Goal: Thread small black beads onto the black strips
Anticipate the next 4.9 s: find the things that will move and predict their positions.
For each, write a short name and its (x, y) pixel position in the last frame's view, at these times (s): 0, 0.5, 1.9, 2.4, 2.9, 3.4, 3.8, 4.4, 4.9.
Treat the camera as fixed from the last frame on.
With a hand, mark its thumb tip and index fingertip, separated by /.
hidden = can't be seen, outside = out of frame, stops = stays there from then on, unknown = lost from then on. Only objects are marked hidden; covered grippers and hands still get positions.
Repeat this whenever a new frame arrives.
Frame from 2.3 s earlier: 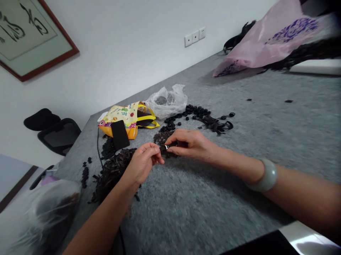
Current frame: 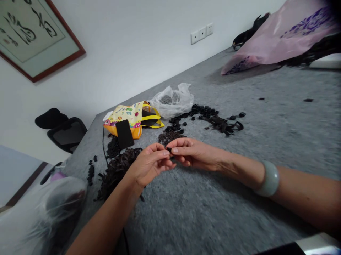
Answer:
left hand: (171, 153)/(164, 153) (171, 148)/(164, 152) (168, 149)/(163, 153) (168, 149)/(161, 153) (166, 150)/(160, 153) (163, 146)/(156, 151) (158, 144)/(157, 145) (168, 148)/(167, 146) (166, 147)/(163, 145)
right hand: (171, 153)/(167, 152) (171, 151)/(167, 147) (172, 151)/(169, 147) (172, 151)/(168, 148) (172, 150)/(168, 147) (170, 150)/(166, 146) (169, 143)/(171, 143) (168, 149)/(167, 149) (167, 150)/(168, 146)

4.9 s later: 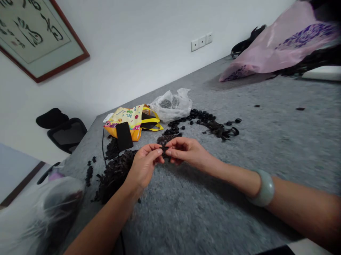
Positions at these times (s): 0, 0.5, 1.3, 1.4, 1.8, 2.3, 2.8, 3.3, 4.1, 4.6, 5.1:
black strip: hidden hidden hidden hidden hidden hidden (215, 133) (202, 130) (158, 157) (160, 168) (156, 174)
left hand: (164, 149)/(160, 148) (164, 149)/(162, 149) (163, 154)/(165, 151) (162, 154)/(162, 151) (125, 155)/(126, 157) (161, 158)/(165, 157) (161, 156)/(163, 156) (161, 151)/(157, 150) (152, 170)/(151, 166) (164, 175)/(161, 171) (156, 174)/(155, 173)
right hand: (164, 153)/(166, 149) (166, 152)/(167, 152) (169, 154)/(170, 156) (167, 153)/(170, 154) (209, 127)/(206, 129) (216, 132)/(213, 133) (218, 128)/(211, 129) (200, 128)/(195, 130) (156, 157)/(155, 149) (155, 166)/(161, 164) (155, 180)/(156, 171)

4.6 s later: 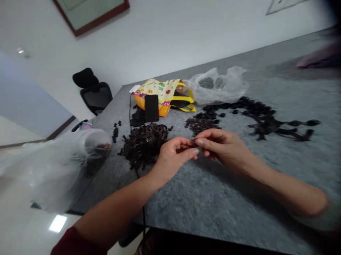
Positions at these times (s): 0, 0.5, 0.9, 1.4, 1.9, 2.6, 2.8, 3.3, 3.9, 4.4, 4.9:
black strip: (195, 144) (190, 148) (197, 137) (191, 143) (190, 143) (191, 143) (192, 146) (193, 147) (194, 146) (197, 145) (195, 141)
left hand: (199, 151)/(194, 147) (190, 148)/(188, 147) (185, 145)/(187, 138) (185, 144)/(187, 138) (188, 146)/(189, 138) (188, 149)/(189, 142) (188, 150)/(190, 144) (194, 150)/(195, 146) (190, 145)/(186, 149) (190, 145)/(185, 150) (192, 145)/(190, 139)
right hand: (192, 140)/(195, 141) (189, 153)/(188, 146) (199, 138)/(197, 140) (195, 143)/(190, 141) (193, 143)/(192, 143) (194, 145)/(195, 144) (195, 146)/(196, 147) (193, 150)/(195, 148) (193, 152)/(191, 146) (198, 150)/(193, 146) (197, 145)/(194, 143)

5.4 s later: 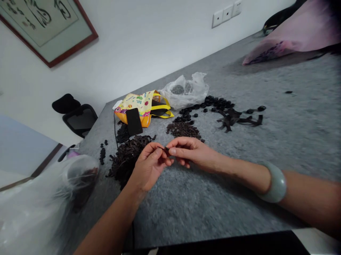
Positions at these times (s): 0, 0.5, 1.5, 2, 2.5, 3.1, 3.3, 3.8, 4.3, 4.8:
left hand: (164, 149)/(162, 150) (167, 155)/(162, 155) (168, 156)/(161, 154) (169, 154)/(163, 152) (168, 155)/(167, 156) (165, 152)/(162, 156) (164, 152)/(161, 156) (161, 153)/(158, 155) (159, 149)/(158, 148) (164, 148)/(162, 149)

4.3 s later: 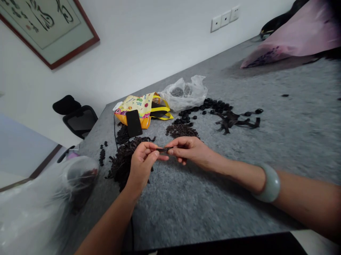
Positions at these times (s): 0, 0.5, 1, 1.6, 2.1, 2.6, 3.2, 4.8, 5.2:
black strip: (165, 149) (165, 151) (165, 151) (168, 152) (169, 154) (170, 154) (168, 153) hidden hidden
left hand: (158, 150)/(157, 149) (163, 150)/(161, 151) (163, 150)/(161, 151) (165, 154)/(165, 156) (167, 158)/(165, 157) (168, 157)/(168, 155) (167, 156)/(165, 153) (172, 149)/(176, 149) (173, 147)/(176, 149)
right hand: (167, 152)/(164, 150) (165, 154)/(165, 153) (166, 153)/(165, 154) (167, 155)/(167, 152) (168, 155)/(170, 157) (169, 158)/(174, 160) (170, 155)/(171, 158) unknown

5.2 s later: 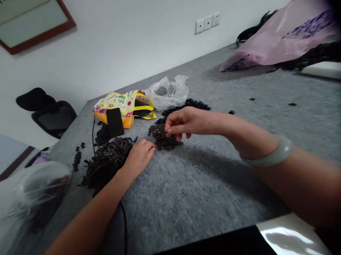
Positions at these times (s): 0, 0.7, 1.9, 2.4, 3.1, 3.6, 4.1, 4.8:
black strip: (168, 137) (158, 143) (157, 147) (157, 147) (159, 145) (157, 140) (155, 143) (155, 146)
left hand: (153, 148)/(157, 149) (153, 142)/(152, 146) (158, 144)/(154, 147) (157, 147)/(156, 149) (156, 146)/(153, 149) (154, 143)/(152, 139) (154, 143)/(151, 145) (155, 148)/(150, 146)
right hand: (171, 134)/(171, 135) (158, 142)/(159, 141) (159, 149)/(160, 148) (159, 147)/(160, 148) (160, 149)/(157, 147) (156, 141)/(156, 140) (156, 145)/(155, 145) (154, 148)/(155, 145)

